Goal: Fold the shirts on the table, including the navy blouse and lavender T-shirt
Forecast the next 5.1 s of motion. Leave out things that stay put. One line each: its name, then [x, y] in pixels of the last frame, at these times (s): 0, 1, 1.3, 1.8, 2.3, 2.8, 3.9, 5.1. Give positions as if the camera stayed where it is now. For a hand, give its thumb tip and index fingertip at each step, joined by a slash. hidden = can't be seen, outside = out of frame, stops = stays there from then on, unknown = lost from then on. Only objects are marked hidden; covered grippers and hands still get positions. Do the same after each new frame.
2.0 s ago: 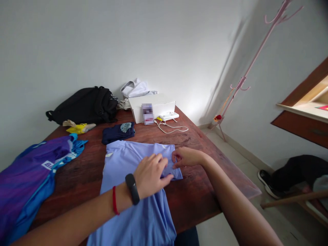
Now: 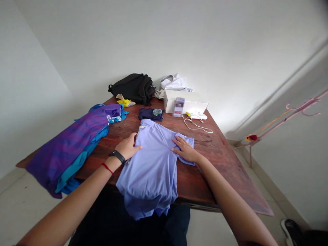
lavender T-shirt: [154, 164] [150, 158] [147, 159] [135, 169] [137, 154] [136, 158] [132, 161] [136, 160]
left hand: [141, 146]/[137, 135] [147, 134]/[148, 127] [125, 182]/[131, 177] [115, 230]/[123, 220] [125, 175]/[132, 161] [132, 171]/[140, 172] [133, 183]/[139, 184] [126, 192]/[132, 171]
right hand: [171, 149]/[171, 139] [178, 145]/[177, 146] [163, 233]/[163, 231] [141, 222]/[137, 217] [137, 180]/[140, 158] [134, 187]/[135, 166] [135, 183]/[136, 183] [155, 173]/[156, 168]

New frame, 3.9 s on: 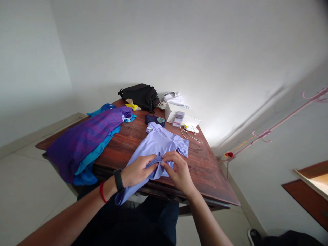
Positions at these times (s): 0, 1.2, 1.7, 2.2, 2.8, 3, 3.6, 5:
lavender T-shirt: [155, 150] [158, 150] [164, 177] [161, 178] [161, 166] [160, 168] [161, 169] [162, 178]
left hand: [160, 163]/[161, 167] [147, 174]/[156, 157] [109, 216]/[117, 210] [112, 208]/[115, 221] [117, 187]/[127, 191] [113, 193]/[125, 201] [113, 197]/[127, 205] unknown
right hand: [162, 163]/[162, 164] [179, 155]/[179, 153] [231, 221]/[230, 212] [211, 207]/[210, 204] [197, 192]/[195, 189] [197, 197]/[196, 196] [197, 194]/[195, 194] [198, 227]/[192, 224]

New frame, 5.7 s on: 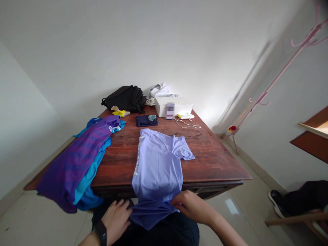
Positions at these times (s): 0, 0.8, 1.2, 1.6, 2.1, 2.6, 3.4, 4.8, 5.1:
lavender T-shirt: [158, 174] [161, 171] [160, 170] [160, 170] [161, 171] [160, 164] [158, 174] stops
left hand: [125, 223]/[133, 215] [164, 160]/[166, 153] [168, 147]/[166, 139] [169, 149]/[164, 138] [178, 158]/[177, 146] [180, 193]/[187, 178] [169, 127]/[177, 137] [171, 167]/[174, 152] [169, 161]/[174, 151]
right hand: [178, 206]/[170, 209] [188, 147]/[188, 148] [190, 154]/[189, 150] [194, 161]/[191, 158] [190, 145]/[192, 141] [186, 143]/[188, 145] [173, 134]/[175, 135] [176, 155]/[173, 150] [174, 165]/[177, 158]

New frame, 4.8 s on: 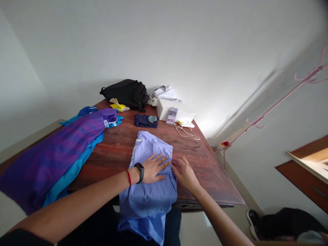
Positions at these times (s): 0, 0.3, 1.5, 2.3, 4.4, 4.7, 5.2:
lavender T-shirt: [150, 186] [150, 187] [150, 183] [149, 181] [152, 174] [153, 175] [153, 172]
left hand: [165, 177]/[171, 162] [164, 170]/[171, 160] [157, 177]/[164, 162] [155, 147]/[156, 138] [151, 208]/[147, 192] [146, 191]/[146, 189] [153, 172]/[153, 167]
right hand: [173, 166]/[170, 159] [170, 177]/[173, 168] [159, 184]/[163, 171] [151, 168]/[154, 154] [163, 187]/[156, 186] [163, 186]/[159, 185] [148, 204]/[140, 200]

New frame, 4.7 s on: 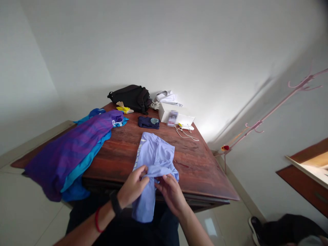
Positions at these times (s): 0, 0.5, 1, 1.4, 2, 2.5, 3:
lavender T-shirt: [155, 167] [155, 165] [155, 162] [155, 161] [151, 167] [149, 167] [149, 169]
left hand: [149, 179]/[149, 179] [155, 166]/[155, 162] [156, 170]/[155, 166] [157, 169]/[155, 166] [149, 143]/[151, 155] [155, 160]/[157, 156] [155, 162]/[157, 162]
right hand: [163, 176]/[161, 176] [151, 190]/[144, 186] [144, 195]/[138, 191] [145, 192]/[144, 192] [155, 162]/[153, 159] [159, 156]/[159, 150] [155, 163]/[156, 151]

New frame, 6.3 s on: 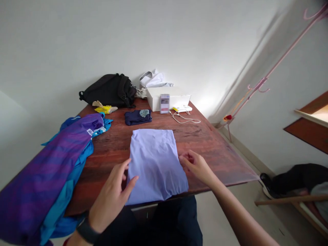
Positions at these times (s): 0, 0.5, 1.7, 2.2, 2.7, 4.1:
lavender T-shirt: [155, 164] [155, 167] [156, 178] [156, 176] [156, 172] [155, 175]
left hand: [134, 176]/[130, 161] [135, 198]/[126, 186] [158, 163]/[159, 150] [154, 157]/[151, 145] [154, 143]/[157, 135] [155, 143]/[159, 137]
right hand: [180, 156]/[182, 159] [180, 194]/[176, 188] [161, 162]/[159, 150] [160, 164]/[163, 149] [156, 142]/[155, 134] [159, 143]/[157, 134]

